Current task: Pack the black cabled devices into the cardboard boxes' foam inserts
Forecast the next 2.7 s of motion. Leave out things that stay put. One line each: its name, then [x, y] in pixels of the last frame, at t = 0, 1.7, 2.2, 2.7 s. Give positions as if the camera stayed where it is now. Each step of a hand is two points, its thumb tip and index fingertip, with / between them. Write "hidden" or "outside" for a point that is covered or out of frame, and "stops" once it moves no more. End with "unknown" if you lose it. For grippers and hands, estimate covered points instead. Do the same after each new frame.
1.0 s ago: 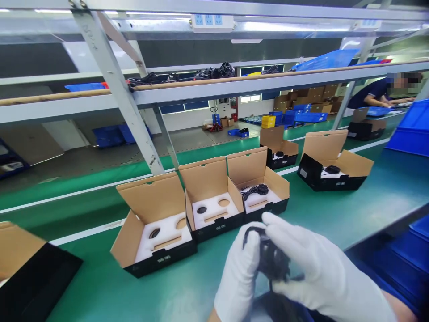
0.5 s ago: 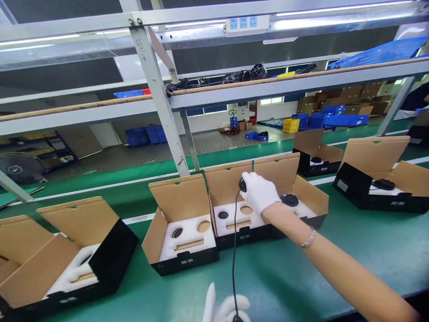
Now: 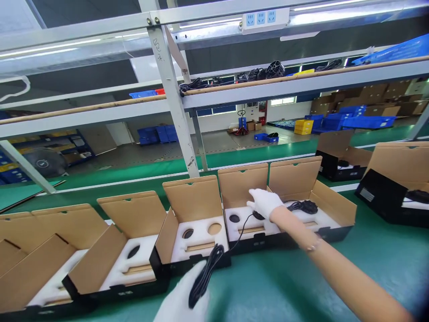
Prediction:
black round device with cable: [259, 213] [254, 200] [254, 202] [247, 210]
right hand: [251, 202]/[251, 198] [252, 193]/[248, 195] [252, 205]/[252, 206] [238, 205]/[239, 201]

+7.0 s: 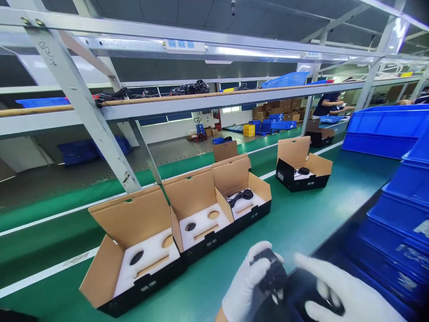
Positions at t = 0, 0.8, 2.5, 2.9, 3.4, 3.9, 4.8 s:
black round device with cable: [271, 273] [266, 271] [266, 278] [230, 260] [207, 203] [193, 218] [207, 213]
left hand: [263, 261]/[269, 246] [246, 269]/[260, 253] [283, 300]/[245, 255] [205, 237]/[225, 230] unknown
right hand: [307, 302]/[292, 258] [260, 283]/[267, 241] [286, 273]/[249, 251] [226, 261]/[208, 237] [207, 207]/[206, 201] unknown

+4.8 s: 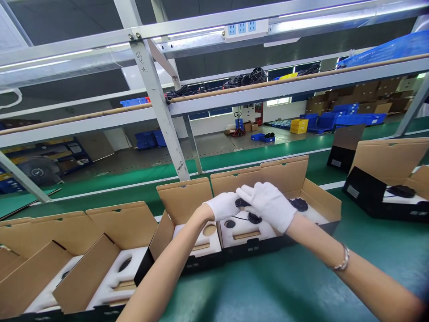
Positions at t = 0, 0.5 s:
black round device with cable: [253, 216] [240, 202]
left hand: [242, 208]/[242, 206] [245, 196]/[235, 196]
right hand: [245, 205]/[240, 192] [241, 205]/[236, 208]

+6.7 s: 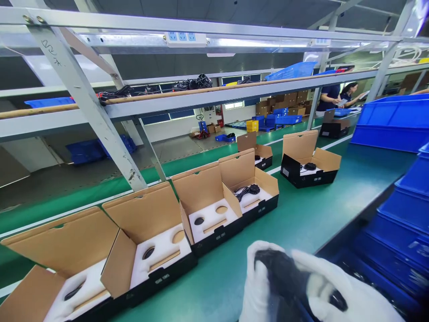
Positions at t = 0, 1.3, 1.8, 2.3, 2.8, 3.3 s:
black round device with cable: [283, 277] [248, 224] [217, 202] [186, 219] [210, 197] [219, 203]
left hand: [257, 259]/[268, 250] [246, 271]/[252, 264] unknown
right hand: [307, 299]/[289, 254] [238, 236]/[228, 208] [219, 204]/[217, 199] [191, 234]/[184, 214] [203, 205]/[207, 198] [213, 184]/[215, 185]

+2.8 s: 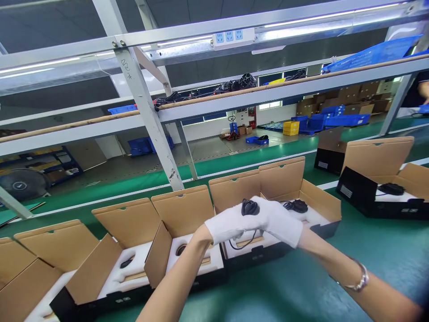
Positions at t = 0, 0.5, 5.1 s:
black round device with cable: [250, 211] [259, 219] hidden
left hand: [265, 221]/[260, 223] [224, 192]/[238, 190] [301, 309]/[348, 320]
right hand: [241, 220]/[245, 211] [252, 195]/[254, 196] unknown

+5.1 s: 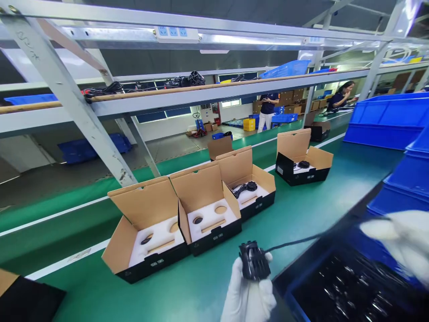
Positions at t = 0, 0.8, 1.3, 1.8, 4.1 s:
black round device with cable: [254, 260] [256, 260] [274, 268] [292, 261] [207, 207]
left hand: [236, 256]/[264, 252] [233, 238]/[259, 244] [287, 277]/[257, 247] [268, 274]/[244, 243] [181, 186]/[175, 175]

